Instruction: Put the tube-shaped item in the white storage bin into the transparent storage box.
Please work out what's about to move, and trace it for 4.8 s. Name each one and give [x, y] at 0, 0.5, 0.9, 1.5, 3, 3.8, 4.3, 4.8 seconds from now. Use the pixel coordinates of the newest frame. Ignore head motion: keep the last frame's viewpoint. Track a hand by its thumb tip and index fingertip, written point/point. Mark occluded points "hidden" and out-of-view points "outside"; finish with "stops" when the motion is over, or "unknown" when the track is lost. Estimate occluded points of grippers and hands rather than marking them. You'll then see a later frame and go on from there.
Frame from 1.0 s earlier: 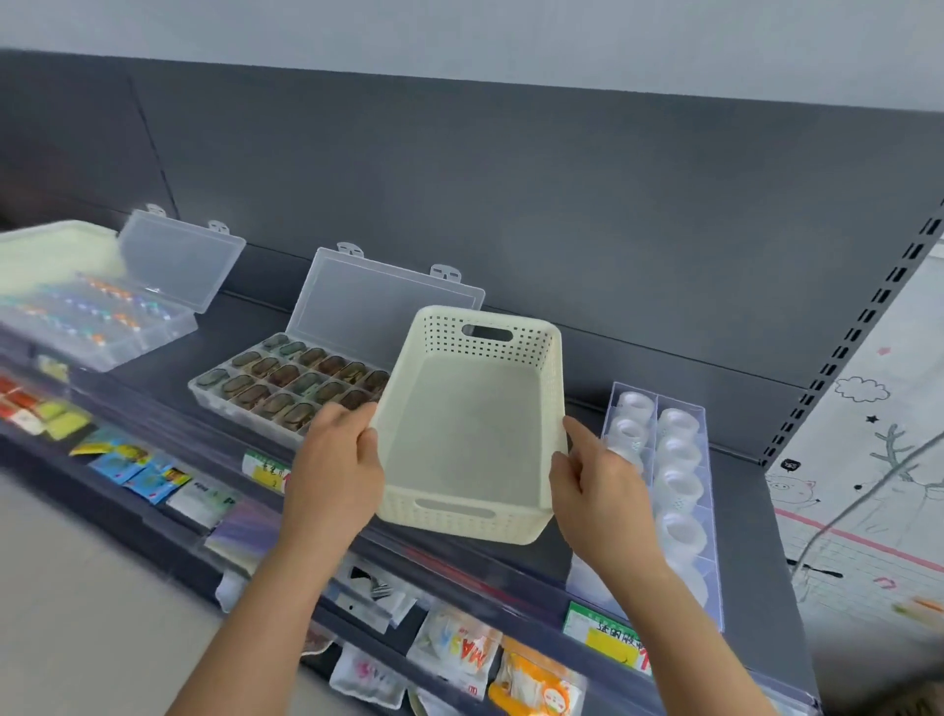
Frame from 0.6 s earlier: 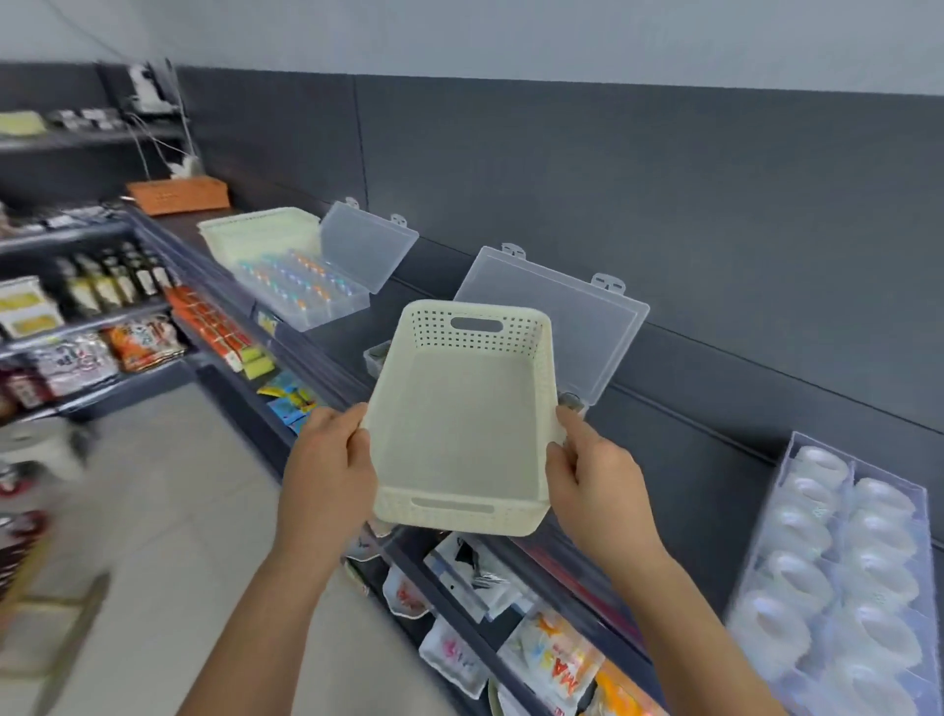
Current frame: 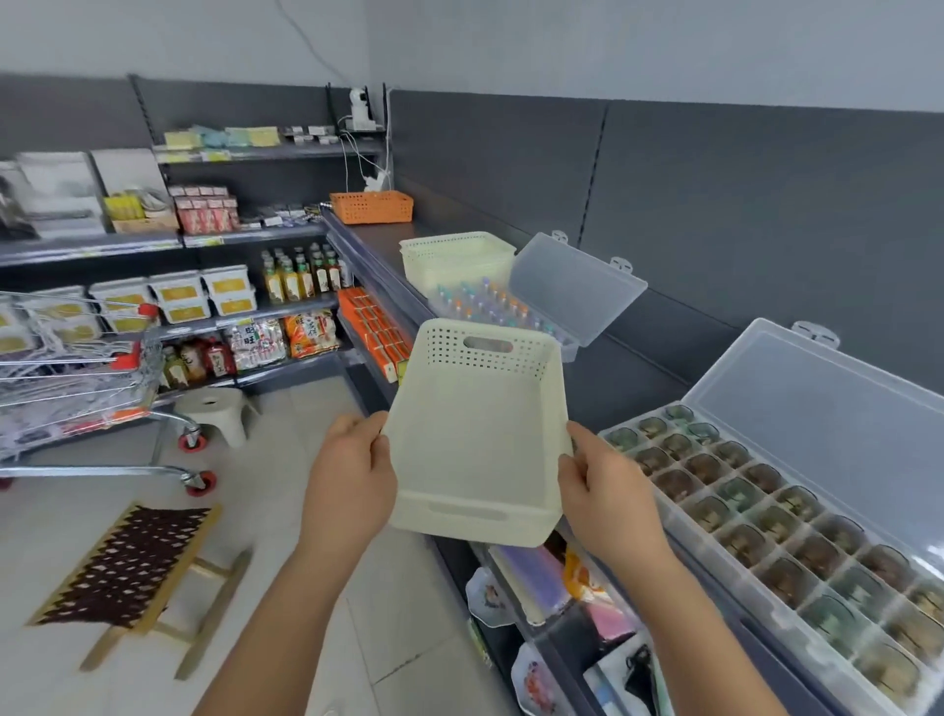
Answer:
white perforated plastic basket: [478, 428] [411, 304] [416, 243] [417, 214] [441, 234] [426, 222] [378, 197] [376, 194]
pale yellow plastic basket: [457, 261] [457, 261] [457, 261] [457, 261] [457, 261] [415, 273] [370, 243] [369, 234]
left hand: [371, 434]/[399, 427] [335, 301]/[360, 292] [355, 235]/[376, 235] [383, 203]/[390, 215] [419, 225]/[430, 227] [403, 214]/[418, 208] [360, 187]/[372, 183] [361, 185]/[372, 182]
right hand: [573, 458]/[555, 453] [476, 318]/[474, 310] [465, 250]/[466, 251] [449, 222]/[444, 222] [450, 248]/[465, 244] [438, 231]/[453, 222] [389, 204]/[396, 200] [384, 198]/[394, 193]

